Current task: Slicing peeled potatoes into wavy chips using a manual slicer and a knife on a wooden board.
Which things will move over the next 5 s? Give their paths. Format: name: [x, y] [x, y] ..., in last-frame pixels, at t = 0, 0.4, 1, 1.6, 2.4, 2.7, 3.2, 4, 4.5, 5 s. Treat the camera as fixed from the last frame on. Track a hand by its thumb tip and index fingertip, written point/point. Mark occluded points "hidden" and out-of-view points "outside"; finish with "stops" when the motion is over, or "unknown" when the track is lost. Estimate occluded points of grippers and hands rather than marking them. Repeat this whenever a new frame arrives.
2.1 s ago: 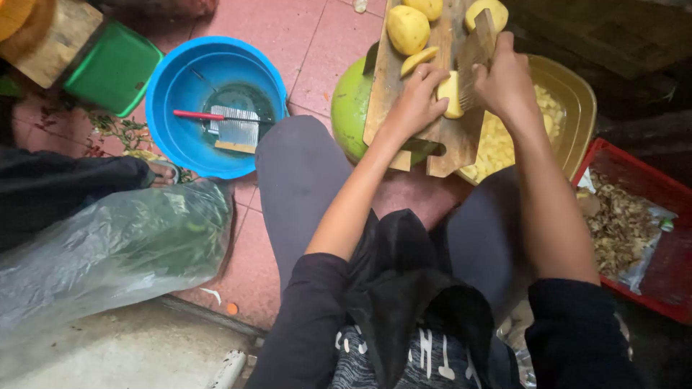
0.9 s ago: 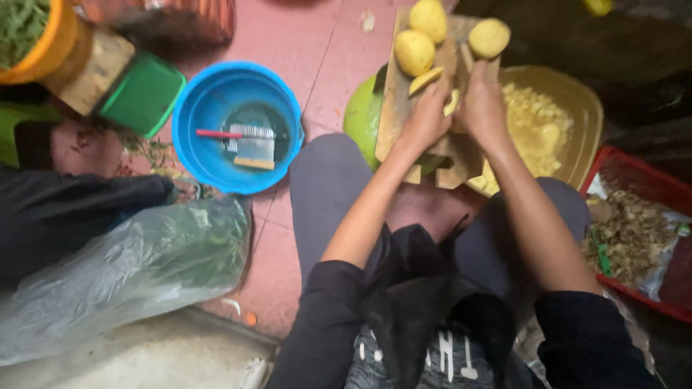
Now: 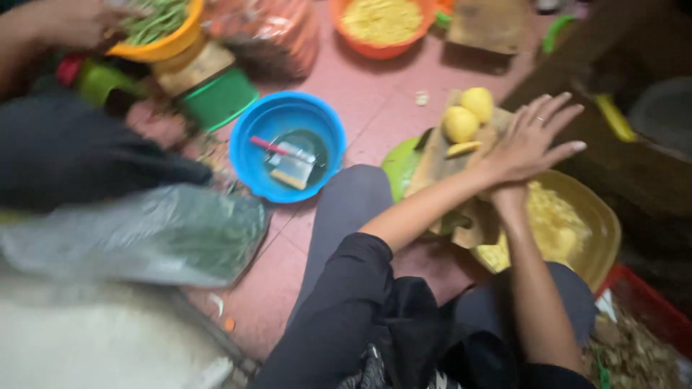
crinkle cutter with wooden handle: [499, 150] [502, 154] [498, 151] [512, 158] [502, 146] stops
left hand: [577, 148]/[578, 106] [474, 188]/[475, 168] [477, 182]/[486, 169] [485, 189]/[486, 157] [483, 180]/[486, 158] [484, 184]/[487, 161] [480, 185]/[488, 161] stops
right hand: [498, 170]/[514, 162] [497, 170]/[518, 162] [491, 170]/[513, 163] [513, 175]/[528, 167] [503, 158]/[520, 148] [503, 162]/[520, 150] [499, 161]/[514, 155] stops

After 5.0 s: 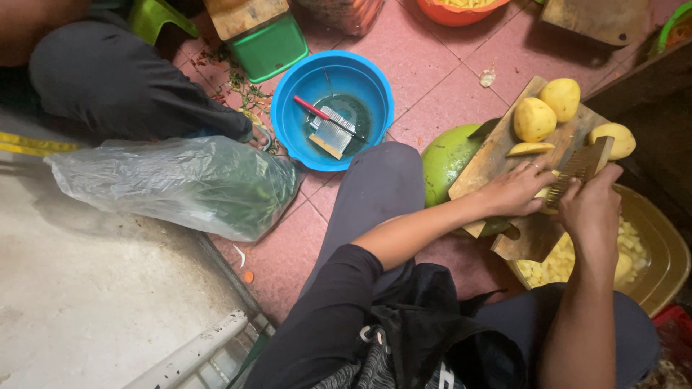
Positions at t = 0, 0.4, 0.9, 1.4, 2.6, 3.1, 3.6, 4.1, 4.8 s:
crinkle cutter with wooden handle: [583, 166] [581, 164] [582, 160] [574, 170] [568, 151] [565, 163] [563, 176] [622, 221] [599, 203]
thick peeled potato piece: [546, 187] [544, 188] [544, 191] [540, 199] hidden hidden hidden [542, 200] [534, 203]
left hand: [536, 198]/[554, 178] [535, 198]/[552, 175] [533, 198]/[544, 173] [533, 198]/[535, 186] [531, 189]/[535, 183] [655, 192]/[680, 143] [528, 177]/[528, 160] [554, 222]/[539, 175] [522, 214]/[542, 188]
right hand: [580, 184]/[598, 183] [577, 185]/[598, 178] [582, 179]/[606, 164] [566, 185]/[589, 175] [548, 184]/[565, 173] [584, 150]/[584, 161] [562, 183]/[584, 174] [621, 226]/[635, 226] [590, 211]/[612, 207]

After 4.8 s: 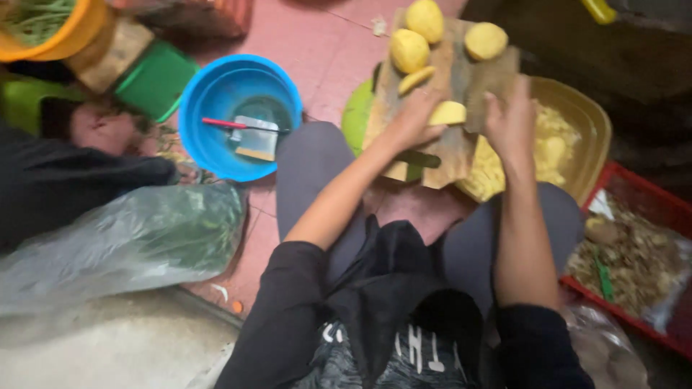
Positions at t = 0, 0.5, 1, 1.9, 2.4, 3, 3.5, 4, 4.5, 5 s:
crinkle cutter with wooden handle: [492, 86] [464, 77] [464, 82] [463, 69] [446, 71] [472, 83] [470, 88] [486, 94] [469, 101] [447, 99]
thick peeled potato piece: [448, 113] [439, 112] [436, 114] [437, 107] [430, 110] [434, 118] [429, 117] [421, 120] [433, 108] [422, 109]
left hand: [443, 129]/[447, 97] [434, 126]/[434, 102] [435, 123]/[432, 101] [427, 121]/[426, 101] [428, 124]/[425, 102] [425, 128]/[438, 104] [429, 128]/[431, 105] [427, 130]/[419, 100] [441, 112]/[425, 101] [432, 113]/[432, 106]
right hand: [488, 97]/[503, 84] [470, 95]/[483, 68] [469, 94]/[481, 76] [469, 80]/[484, 54] [447, 95]/[458, 80] [477, 91]/[488, 79] [474, 97]/[483, 87] [488, 102]/[496, 93] [476, 110]/[489, 94] [454, 114]/[465, 99]

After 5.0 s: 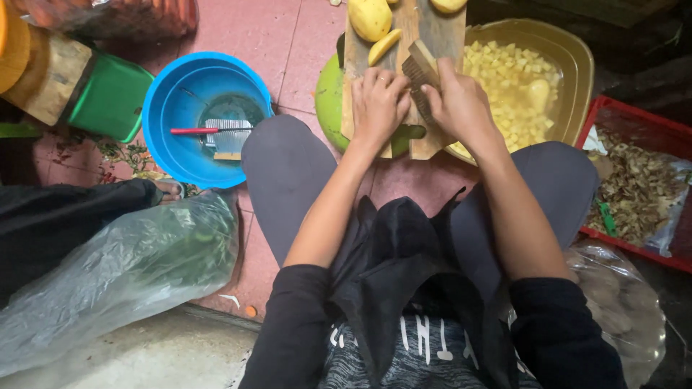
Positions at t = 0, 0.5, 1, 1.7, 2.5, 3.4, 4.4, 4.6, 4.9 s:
crinkle cutter with wooden handle: [422, 73] [421, 93] [508, 69] [458, 51] [409, 51] [459, 48] [417, 40] [411, 36] [423, 46]
thin peeled potato slice: [384, 46] [384, 46] [409, 69] [421, 85] hidden [421, 76] [410, 85] [409, 86] [403, 82]
left hand: [407, 91]/[406, 83] [357, 80]/[359, 64] [394, 81]/[395, 58] [413, 99]/[412, 70] [415, 86]/[415, 75] [410, 92]/[413, 59] [404, 89]/[413, 70] [413, 92]/[413, 70] [397, 92]/[399, 72]
right hand: [431, 90]/[441, 71] [433, 97]/[437, 74] [511, 74]/[522, 62] [468, 64]/[476, 46] [424, 70]/[427, 52] [470, 55]/[482, 43] [428, 49]/[434, 30] [422, 55]/[433, 40] [434, 50]/[439, 28]

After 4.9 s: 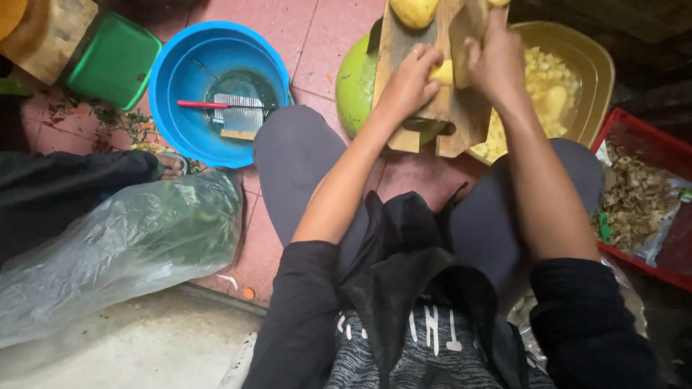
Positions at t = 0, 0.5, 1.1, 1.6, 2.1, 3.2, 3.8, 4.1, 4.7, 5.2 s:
crinkle cutter with wooden handle: [466, 37] [454, 22] [646, 35] [666, 40] [625, 32] [634, 21] [506, 19] [480, 20] [451, 4] [444, 18]
peeled potato half: [498, 2] [498, 2] [498, 2] [498, 2] [498, 2] [475, 3] [442, 61] [443, 61] [444, 58] [439, 64]
whole peeled potato: [414, 9] [414, 9] [414, 9] outside [421, 7] outside stops
left hand: [432, 83]/[438, 62] [433, 82]/[436, 54] [539, 58]/[567, 29] [425, 10]/outside [425, 22]/outside outside [446, 89]/[432, 29] [442, 82]/[440, 43] [443, 75]/[442, 45] [436, 82]/[435, 54]
right hand: [477, 42]/[486, 20] [459, 50]/[467, 36] [655, 38]/[690, 26] [673, 34]/outside [630, 35]/[654, 20] [636, 31]/[659, 18] [511, 32]/[528, 12] [490, 24]/[504, 13] [466, 25]/[475, 8] [458, 45]/[465, 28]

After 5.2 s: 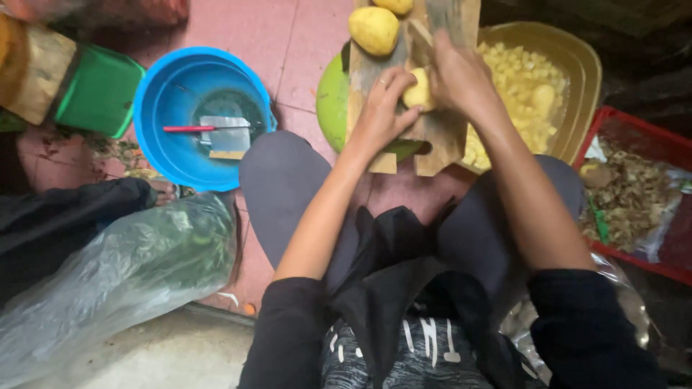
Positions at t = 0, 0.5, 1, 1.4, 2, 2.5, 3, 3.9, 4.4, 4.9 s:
crinkle cutter with wooden handle: [421, 45] [455, 65] [470, 66] [445, 82] [442, 70] [439, 70] [515, 71] [441, 73] [424, 83] [426, 82]
peeled potato half: [418, 90] [428, 85] [433, 36] stops
small peeled potato slice: hidden hidden [461, 106] [419, 123] [429, 107] [434, 111] [429, 97] [419, 103] [415, 109] [414, 118]
left hand: [417, 108]/[414, 81] [434, 104]/[428, 57] [411, 64]/[405, 25] [379, 112]/[372, 89] [427, 113]/[428, 102] [428, 119]/[431, 110] [422, 103]/[428, 82] [407, 116]/[414, 98] stops
right hand: [437, 70]/[442, 54] [459, 63]/[467, 46] [483, 86]/[494, 65] [454, 79]/[457, 40] [453, 82]/[467, 56] [450, 90]/[455, 70] [522, 74]/[535, 72] [451, 92]/[457, 73] [437, 101]/[444, 89] [436, 101]/[445, 88]

